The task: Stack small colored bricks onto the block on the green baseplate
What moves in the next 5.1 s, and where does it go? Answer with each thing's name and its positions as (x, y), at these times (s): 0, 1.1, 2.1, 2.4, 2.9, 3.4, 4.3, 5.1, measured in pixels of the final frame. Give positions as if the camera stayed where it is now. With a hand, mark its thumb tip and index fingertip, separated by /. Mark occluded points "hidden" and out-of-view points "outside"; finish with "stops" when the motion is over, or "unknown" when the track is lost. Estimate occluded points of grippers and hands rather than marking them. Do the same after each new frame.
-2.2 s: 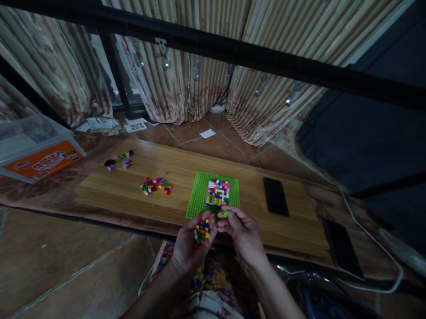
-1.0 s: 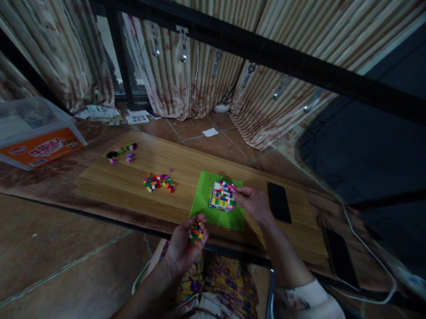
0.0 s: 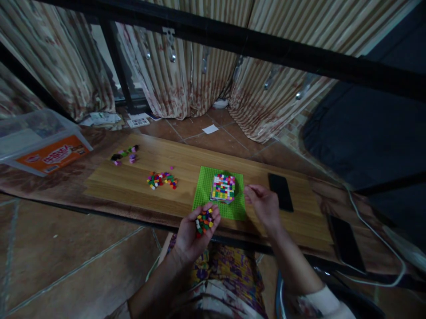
handful of small colored bricks: (204, 222) (205, 227) (205, 224) (204, 226) (206, 227) (206, 227) (212, 226) (217, 239)
small lime green brick: hidden (239, 194) (232, 192) (231, 190) (233, 187) (231, 188) hidden hidden
small yellow brick: hidden hidden hidden hidden hidden hidden (222, 213) (226, 221)
left hand: (204, 209)/(209, 205) (205, 215)/(209, 210) (205, 214)/(206, 209) (205, 214)/(207, 211) (206, 215)/(209, 212) (207, 214)/(209, 212) (211, 211)/(221, 204) (227, 219)/(224, 230)
right hand: (244, 189)/(243, 190) (241, 194)/(237, 195) (233, 190)/(232, 194) (232, 189)/(231, 193) (229, 188)/(233, 190) (229, 188)/(231, 190) (230, 218)/(222, 211) (229, 224)/(225, 227)

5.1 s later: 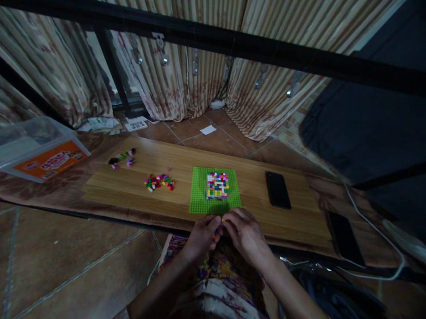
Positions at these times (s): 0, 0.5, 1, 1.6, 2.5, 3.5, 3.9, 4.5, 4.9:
handful of small colored bricks: (214, 237) (210, 236) (207, 235) (201, 236) (204, 236) (217, 235) (211, 236) (206, 234) (205, 233)
small yellow brick: (223, 220) (225, 226) (232, 196) (227, 187) (226, 189) (224, 218) (234, 197) (227, 188) (226, 187)
left hand: (223, 218)/(221, 229) (222, 220)/(220, 229) (213, 222)/(216, 228) (210, 221)/(212, 229) (211, 221)/(214, 229) (226, 220)/(227, 227) (221, 222)/(225, 227) (214, 220)/(218, 226) (214, 220)/(216, 225)
right hand: (226, 223)/(222, 226) (228, 226)/(224, 229) (235, 194)/(234, 193) (229, 191)/(229, 189) (231, 191)/(228, 191) (228, 220)/(226, 215) (235, 198)/(234, 194) (229, 193)/(230, 188) (227, 192)/(229, 189)

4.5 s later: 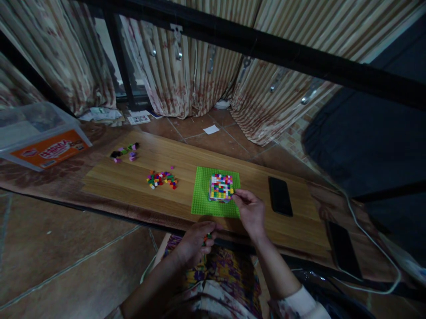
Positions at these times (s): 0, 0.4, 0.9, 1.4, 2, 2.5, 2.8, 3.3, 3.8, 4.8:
handful of small colored bricks: (208, 237) (207, 236) (206, 237) (205, 237) (205, 239) (204, 229) (207, 228) (208, 230) (213, 240) hidden
small purple brick: hidden hidden hidden hidden hidden hidden (215, 219) (220, 220) (226, 215) (236, 204)
left hand: (217, 223)/(220, 229) (217, 223)/(218, 228) (217, 223)/(218, 228) (215, 224)/(218, 228) (216, 225)/(219, 229) (205, 216)/(210, 213) (208, 215)/(214, 209) (211, 216)/(217, 210) (220, 224)/(220, 237) (213, 224)/(216, 233)
right hand: (234, 196)/(234, 191) (231, 195)/(233, 191) (230, 195)/(232, 193) (233, 193)/(233, 193) (231, 194)/(231, 194) (233, 222)/(230, 218) (224, 233)/(218, 229) (222, 226)/(217, 220) (224, 229)/(220, 236) (239, 204)/(237, 203)

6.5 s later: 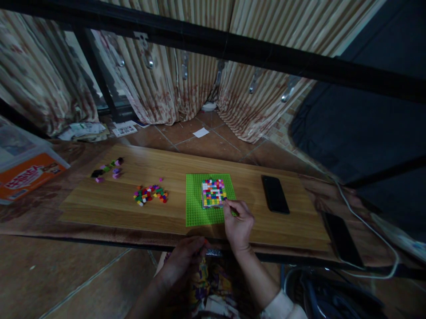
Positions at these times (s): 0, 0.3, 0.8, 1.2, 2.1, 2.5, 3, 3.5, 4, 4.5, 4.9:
small coral red brick: hidden hidden hidden hidden (219, 220) (223, 222) (221, 224) (226, 202) (215, 182) stops
left hand: (206, 238)/(208, 248) (207, 239)/(209, 249) (197, 237)/(200, 242) (192, 238)/(195, 245) (221, 218)/(221, 226) (223, 221)/(222, 232) (223, 223)/(221, 234) (215, 213)/(218, 217) (196, 203)/(200, 204) (196, 206)/(200, 209) (196, 206)/(200, 209)
right hand: (227, 203)/(224, 203) (225, 201)/(222, 201) (211, 204)/(231, 188) (207, 206)/(220, 176) (226, 224)/(221, 217) (225, 227)/(221, 222) (225, 228)/(218, 226) (229, 206)/(223, 203) (220, 184)/(216, 183) (217, 184)/(216, 181) (215, 186)/(213, 183)

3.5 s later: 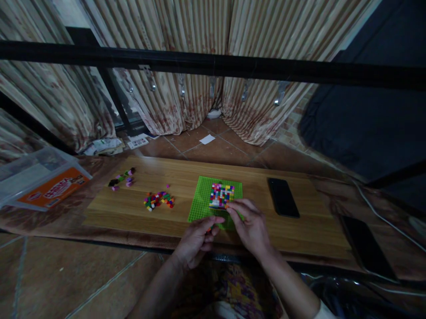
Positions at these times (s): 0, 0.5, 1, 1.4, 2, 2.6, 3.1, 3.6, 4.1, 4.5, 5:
handful of small colored bricks: hidden hidden hidden hidden hidden (205, 230) (209, 237) (203, 241) (200, 240) stops
small coral red brick: (227, 206) (218, 186) (218, 186) (217, 186) (220, 186) hidden hidden hidden hidden hidden hidden
small pink brick: hidden hidden hidden hidden hidden hidden (215, 226) (234, 198) (222, 186) stops
left hand: (216, 217)/(221, 221) (200, 207)/(204, 209) (200, 211)/(204, 213) (200, 211)/(204, 213) (197, 212)/(201, 213) (202, 217)/(209, 208) (207, 222)/(216, 213) (205, 227)/(210, 223) (202, 226)/(207, 223) stops
right hand: (231, 209)/(225, 206) (222, 189)/(218, 188) (220, 188)/(219, 185) (217, 190)/(216, 187) (222, 189)/(222, 183) (221, 230)/(214, 228) (221, 229)/(215, 228) (236, 201)/(233, 198) (226, 188)/(222, 190) (224, 189)/(219, 191) (223, 188)/(221, 183)

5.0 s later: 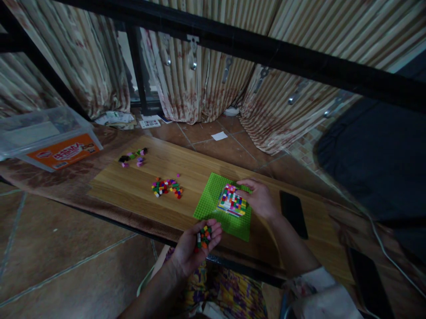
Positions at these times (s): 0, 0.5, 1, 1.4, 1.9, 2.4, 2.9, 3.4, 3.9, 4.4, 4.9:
handful of small colored bricks: (204, 237) (205, 236) (212, 237) (217, 245) (219, 250) (218, 257) hidden hidden hidden hidden hidden
small orange brick: hidden hidden hidden hidden (225, 243) (231, 236) (232, 235) (242, 192) (238, 190) (237, 189) hidden
left hand: (208, 224)/(213, 222) (210, 224)/(215, 222) (213, 223)/(222, 215) (219, 228)/(228, 223) (222, 232)/(227, 232) (229, 239)/(230, 245) (233, 234)/(229, 245) (224, 233)/(226, 239) (220, 231)/(223, 238) (222, 231)/(225, 237) (226, 230)/(229, 238)
right hand: (237, 191)/(236, 185) (235, 192)/(232, 190) (250, 211)/(244, 208) (230, 243)/(220, 236) (230, 246)/(225, 246) (234, 242)/(230, 235) (236, 238)/(232, 236) (245, 196)/(244, 195) (238, 192)/(239, 189) (237, 192)/(237, 189) (248, 216)/(243, 212)

